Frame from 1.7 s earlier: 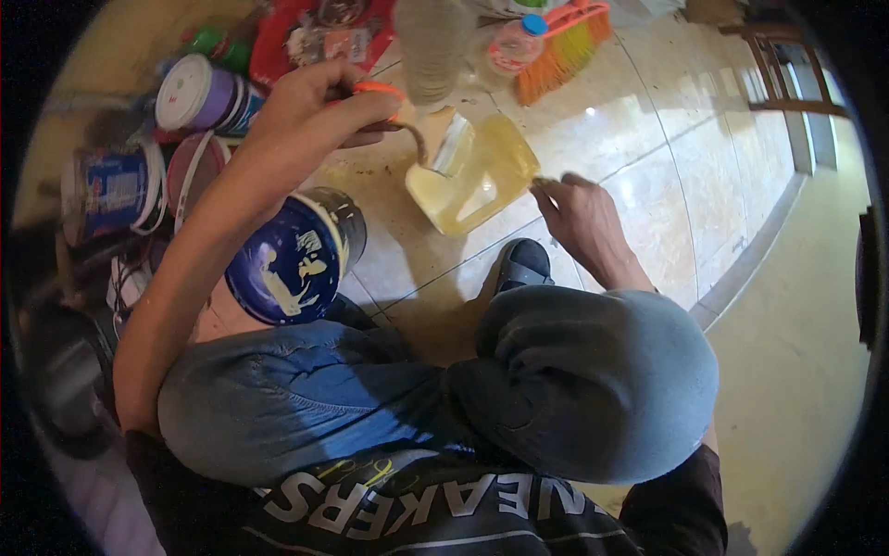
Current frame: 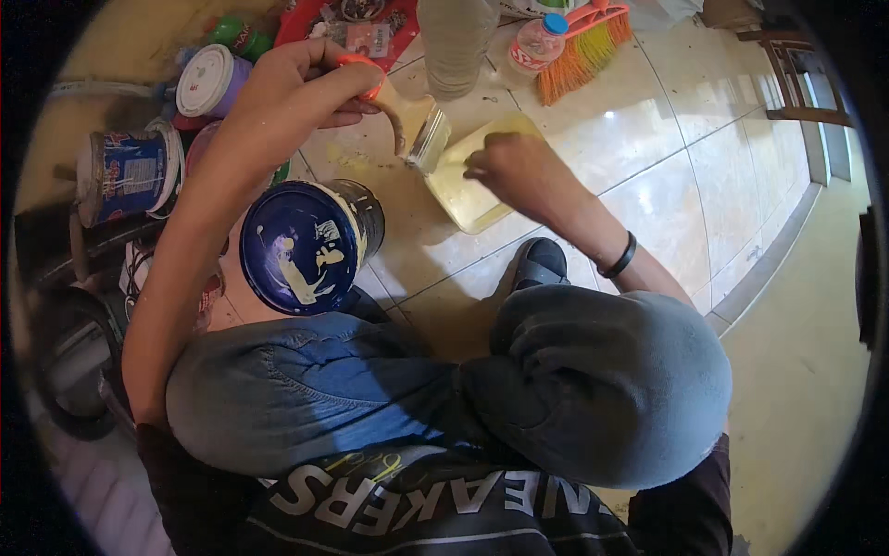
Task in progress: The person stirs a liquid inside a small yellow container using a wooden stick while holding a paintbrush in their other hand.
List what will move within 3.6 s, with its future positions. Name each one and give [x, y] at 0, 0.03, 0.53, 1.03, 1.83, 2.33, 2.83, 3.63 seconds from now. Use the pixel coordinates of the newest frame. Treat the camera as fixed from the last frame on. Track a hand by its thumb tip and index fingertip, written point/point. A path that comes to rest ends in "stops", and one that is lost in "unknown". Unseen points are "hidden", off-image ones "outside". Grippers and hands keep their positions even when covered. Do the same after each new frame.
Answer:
paintbrush with orange-tipped handle: [403, 114] [403, 112] [410, 114] [448, 145] [477, 182] [508, 156] [466, 202] [471, 176]
thin wooden stirring stick: [458, 167] [456, 173] [515, 168] [499, 213] [559, 180] [556, 161] [523, 191] [550, 173]
left hand: [380, 66]/[367, 74] [381, 66]/[368, 75] [388, 78]/[378, 85] [429, 139]/[414, 126] [444, 223]/[466, 203] [470, 191]/[486, 180] [446, 230]/[458, 218] [437, 201]/[464, 185]
right hand: [478, 172]/[483, 166] [477, 177]/[481, 171] [536, 188]/[534, 186] [532, 226]/[525, 214] [572, 193]/[570, 190] [571, 181]/[571, 180] [543, 222]/[541, 213] [556, 196]/[559, 189]

